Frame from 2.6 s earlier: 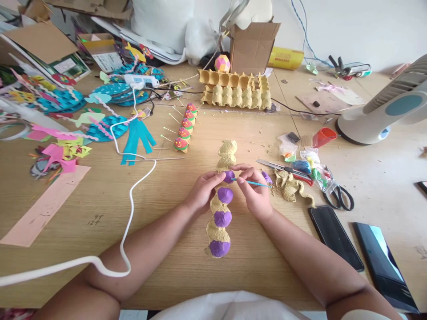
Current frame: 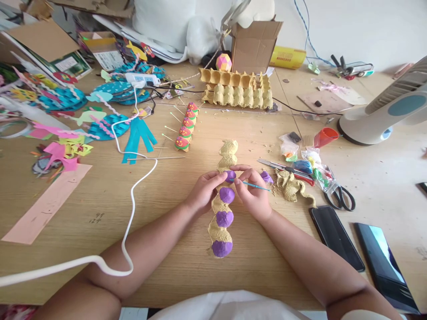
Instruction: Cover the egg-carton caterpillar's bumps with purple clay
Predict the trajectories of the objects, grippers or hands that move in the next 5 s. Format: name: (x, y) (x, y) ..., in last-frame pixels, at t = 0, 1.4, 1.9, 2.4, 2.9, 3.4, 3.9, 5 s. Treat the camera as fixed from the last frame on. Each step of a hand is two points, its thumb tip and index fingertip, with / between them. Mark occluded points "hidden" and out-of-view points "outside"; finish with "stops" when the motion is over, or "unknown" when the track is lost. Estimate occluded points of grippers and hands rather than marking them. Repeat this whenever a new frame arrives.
egg-carton caterpillar with purple bumps: (225, 199) (225, 198) (228, 198) (225, 198) (225, 199) (221, 196) (228, 195) (227, 189)
right hand: (235, 177)/(240, 185) (235, 178)/(238, 183) (236, 179)/(239, 184) (238, 178)/(241, 185) (239, 179)/(241, 185) (252, 166)/(243, 172) (237, 171)/(237, 178) (236, 175)/(245, 179)

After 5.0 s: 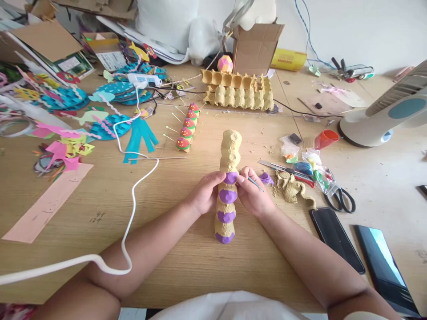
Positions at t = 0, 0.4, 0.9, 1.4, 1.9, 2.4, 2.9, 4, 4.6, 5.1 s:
egg-carton caterpillar with purple bumps: (228, 189) (230, 192) (231, 191) (237, 193) (234, 194) (234, 193) (231, 192) (228, 192) (226, 197) (226, 197)
thin blue sculpting tool: (253, 181) (253, 179) (253, 178) (257, 181) (255, 182) (255, 182) (251, 185) (239, 186) hidden hidden
left hand: (225, 173)/(231, 178) (227, 172)/(233, 177) (226, 170)/(233, 174) (233, 175)/(231, 177) (230, 172)/(229, 173) (229, 173)/(227, 179) (232, 173)/(226, 179) (216, 171)/(224, 168) (215, 167)/(218, 159) (216, 168)/(218, 160)
right hand: (237, 176)/(245, 180) (239, 172)/(245, 178) (239, 172)/(244, 176) (240, 169)/(250, 179) (236, 172)/(247, 178) (234, 175)/(247, 179) (232, 175)/(245, 182) (239, 181)/(238, 183) (269, 185)/(263, 177) (265, 179)/(264, 170)

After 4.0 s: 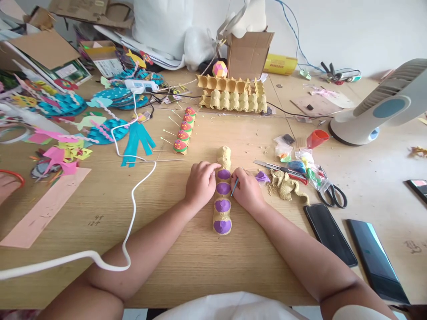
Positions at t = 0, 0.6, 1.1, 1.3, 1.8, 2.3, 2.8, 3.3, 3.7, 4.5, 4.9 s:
thin blue sculpting tool: (235, 186) hidden hidden hidden (253, 173) (249, 177) (247, 178) (246, 180) (256, 175) (256, 172) (252, 174)
small plastic bag of purple clay: (262, 178) (258, 180) (260, 175) (260, 170) (243, 178) (240, 181) (238, 182) (240, 185) (245, 181) (242, 176) (238, 179)
left hand: (212, 172)/(220, 168) (212, 168)/(214, 160) (212, 169)/(214, 161) (212, 168)/(215, 162) (230, 181)/(231, 177) (230, 182)/(229, 181) (229, 182)/(227, 185) (231, 183)/(233, 184) (230, 185)/(231, 188) (232, 182)/(232, 176) (234, 184)/(234, 178)
right hand: (235, 181)/(234, 182) (264, 184)/(258, 176) (260, 178)/(259, 170) (265, 171)/(261, 170) (242, 180)/(245, 175) (241, 186)/(239, 179) (238, 187)/(237, 180) (235, 188)/(235, 182) (246, 186)/(242, 173) (236, 178)/(241, 172) (232, 180)/(241, 178)

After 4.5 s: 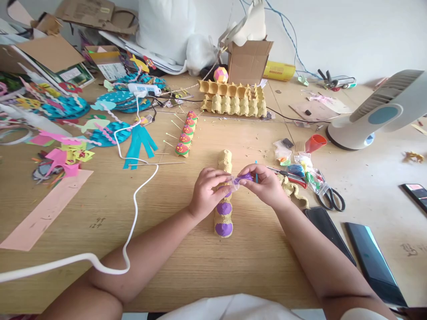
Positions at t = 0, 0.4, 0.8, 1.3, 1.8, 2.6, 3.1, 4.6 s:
thin blue sculpting tool: (257, 175) (253, 177) (251, 180) (247, 180) (254, 177) (249, 180) (247, 180) (245, 171)
small plastic bag of purple clay: (243, 179) (240, 182) (239, 183) (236, 187) (240, 181) (236, 180) (234, 179) (242, 182)
small piece of purple clay: hidden hidden hidden hidden (225, 176) (218, 162) (219, 165) (218, 168)
left hand: (233, 185)/(233, 179) (236, 186)/(235, 180) (234, 186)/(233, 185) (232, 188)/(230, 192) (226, 180)/(226, 183) (235, 188)/(221, 162) (232, 186)/(221, 164) (231, 182)/(220, 168)
right hand: (237, 181)/(242, 175) (234, 183)/(242, 181) (232, 183)/(239, 184) (230, 186)/(235, 186) (237, 172)/(245, 177) (231, 183)/(237, 177) (232, 184)/(234, 173) (232, 182)/(234, 186)

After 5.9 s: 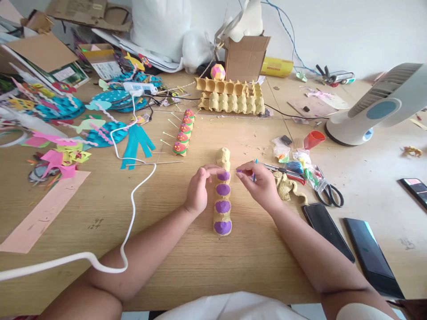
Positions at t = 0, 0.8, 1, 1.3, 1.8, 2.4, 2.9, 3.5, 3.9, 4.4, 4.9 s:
thin blue sculpting tool: (255, 172) (245, 196) (243, 194) (238, 190) (237, 191) (237, 190) (236, 191) (237, 191) (237, 185) (241, 165) (240, 161)
small plastic bag of purple clay: (248, 176) (259, 171) stops
small piece of purple clay: hidden (227, 176) (222, 174) (223, 170) (224, 173) (223, 173) (222, 173) (224, 173) (224, 171) (225, 168) (224, 162)
left hand: (200, 168)/(223, 172) (227, 177)/(226, 177) (223, 173)/(221, 174) (224, 175)/(224, 171) (225, 176)/(224, 171) (221, 173)/(220, 176) (220, 172)/(220, 178) (220, 171)/(219, 181) (220, 170)/(219, 176) (220, 169)/(221, 168) (216, 170)/(219, 161)
right hand: (236, 172)/(236, 173) (226, 171)/(232, 186) (218, 172)/(224, 181) (222, 165)/(228, 179) (223, 168)/(228, 179) (223, 169)/(227, 179) (221, 170)/(229, 182) (221, 169)/(230, 184) (222, 170)/(228, 177) (226, 169)/(229, 172) (227, 165)/(227, 166)

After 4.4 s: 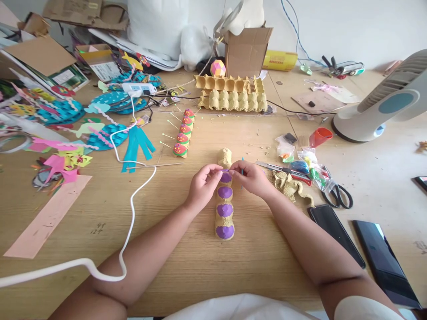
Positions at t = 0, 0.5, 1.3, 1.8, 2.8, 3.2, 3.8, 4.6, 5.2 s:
thin blue sculpting tool: (243, 166) (242, 162) (245, 159) hidden hidden hidden (233, 182) stops
left hand: (222, 171)/(222, 169) (218, 171)/(220, 162) (223, 173)/(226, 163) (221, 172)/(225, 163) (218, 166)/(212, 164) stops
right hand: (228, 171)/(230, 174) (229, 166)/(229, 167) (231, 162)/(233, 163) (228, 163)/(234, 168) (230, 163)/(236, 164) (230, 163)/(234, 167) (227, 171)/(231, 166) stops

